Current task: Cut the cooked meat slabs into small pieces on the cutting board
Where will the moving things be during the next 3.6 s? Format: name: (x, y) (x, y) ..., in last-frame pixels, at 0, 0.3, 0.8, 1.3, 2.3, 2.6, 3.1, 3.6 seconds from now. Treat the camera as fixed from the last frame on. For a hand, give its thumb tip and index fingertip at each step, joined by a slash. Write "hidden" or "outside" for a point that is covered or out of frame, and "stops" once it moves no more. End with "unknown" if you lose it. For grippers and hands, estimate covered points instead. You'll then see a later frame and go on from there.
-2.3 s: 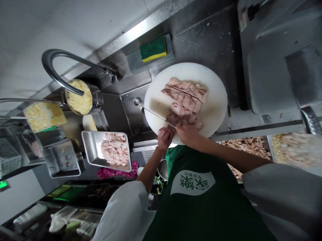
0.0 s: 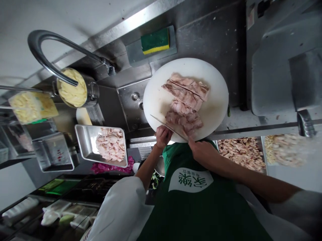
steel cleaver: (170, 129) (157, 119) (175, 133) (163, 127) (186, 96) (215, 107) (227, 121) hidden
left hand: (171, 130)/(171, 129) (170, 131)/(171, 129) (171, 131)/(170, 130) (170, 131)/(169, 131) (169, 130)/(159, 123) (186, 149)/(192, 143) (189, 147)/(191, 144) (194, 119)/(184, 107)
right hand: (199, 149)/(192, 145) (181, 133)/(177, 132) (201, 155)/(195, 152) (189, 142)/(184, 139) (201, 120)/(203, 119) (224, 135)/(226, 136) (232, 148)/(233, 148) unknown

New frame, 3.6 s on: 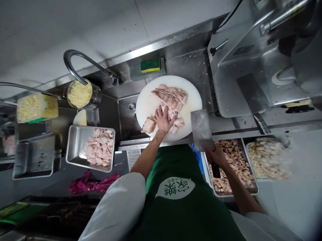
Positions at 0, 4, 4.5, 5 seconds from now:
small cooked meat slab: (148, 126) (148, 126) (148, 125) (161, 126)
pile of cooked meat slices: (171, 118) (89, 153) hidden hidden
left hand: (175, 118)/(167, 108) (84, 153)/(86, 153) (140, 129)/(137, 125) (158, 131)/(159, 126)

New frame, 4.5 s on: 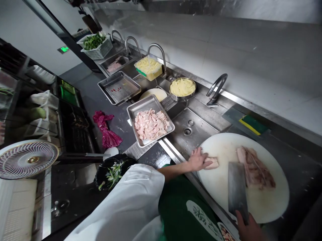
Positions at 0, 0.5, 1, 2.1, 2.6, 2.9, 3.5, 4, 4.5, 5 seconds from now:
steel cleaver: (237, 189) (242, 190) (235, 176) (230, 178) (225, 158) (228, 168) (228, 171) (230, 158) (232, 181) (230, 180)
small cooked meat slab: (211, 163) (221, 177) (222, 168) (217, 166) stops
left hand: (207, 159)/(205, 153) (219, 180)/(224, 178) (228, 171)/(228, 170) (227, 170)/(227, 170) stops
right hand: (239, 215)/(239, 219) (245, 214)/(241, 214) (247, 206)/(243, 205) (246, 210)/(238, 203) (243, 195)/(236, 188) (247, 205)/(240, 196) (249, 215)/(240, 207) (244, 191)/(237, 183) (253, 223)/(244, 214) (247, 215)/(238, 207)

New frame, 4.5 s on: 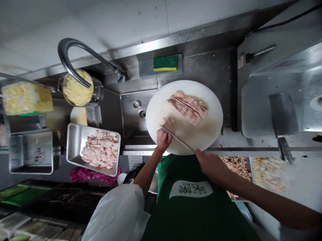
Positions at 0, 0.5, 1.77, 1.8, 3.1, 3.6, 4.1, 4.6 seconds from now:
steel cleaver: (178, 139) (179, 137) (176, 136) (176, 135) (177, 141) (179, 143) (166, 129) (177, 139)
small cooked meat slab: (166, 135) (166, 133) (171, 139) stops
left hand: (170, 133)/(171, 131) (170, 133)/(170, 131) (174, 142)/(174, 139) stops
right hand: (202, 157)/(196, 155) (198, 154)/(193, 152) (196, 154)/(194, 151) (196, 154)/(194, 152) (196, 162)/(192, 159) (201, 167)/(196, 165) (187, 149)/(185, 148) (193, 159)/(195, 160)

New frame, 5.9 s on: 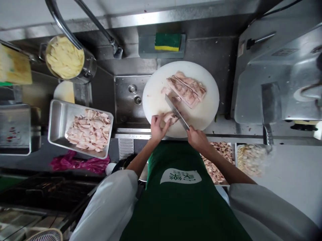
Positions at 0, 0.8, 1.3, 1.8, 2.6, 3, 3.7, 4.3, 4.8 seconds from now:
steel cleaver: (177, 112) (179, 119) (169, 104) (167, 105) (176, 119) (166, 101) (177, 123) (172, 116) (171, 116)
left hand: (171, 123)/(165, 113) (177, 122)/(177, 120) (176, 121)/(177, 120) (175, 121)/(176, 119) (173, 120)/(174, 118) (172, 119)/(174, 117) (171, 120)/(172, 117) stops
right hand: (189, 130)/(190, 130) (199, 142)/(195, 139) (186, 124)/(184, 119) (185, 126)/(182, 123) (198, 143)/(193, 140) (184, 122)/(180, 120) (197, 145)/(192, 144) (192, 137)/(188, 134) (194, 141)/(189, 140)

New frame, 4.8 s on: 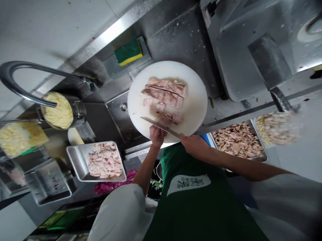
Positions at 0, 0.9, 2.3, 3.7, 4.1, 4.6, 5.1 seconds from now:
steel cleaver: (161, 127) (166, 130) (172, 135) (174, 137) (145, 119) (168, 134) (168, 135)
right hand: (193, 144)/(188, 143) (193, 146)/(188, 145) (199, 151)/(194, 150) (198, 151)/(194, 152) (169, 131)/(167, 130) (193, 150)/(188, 150) (190, 149)/(185, 149)

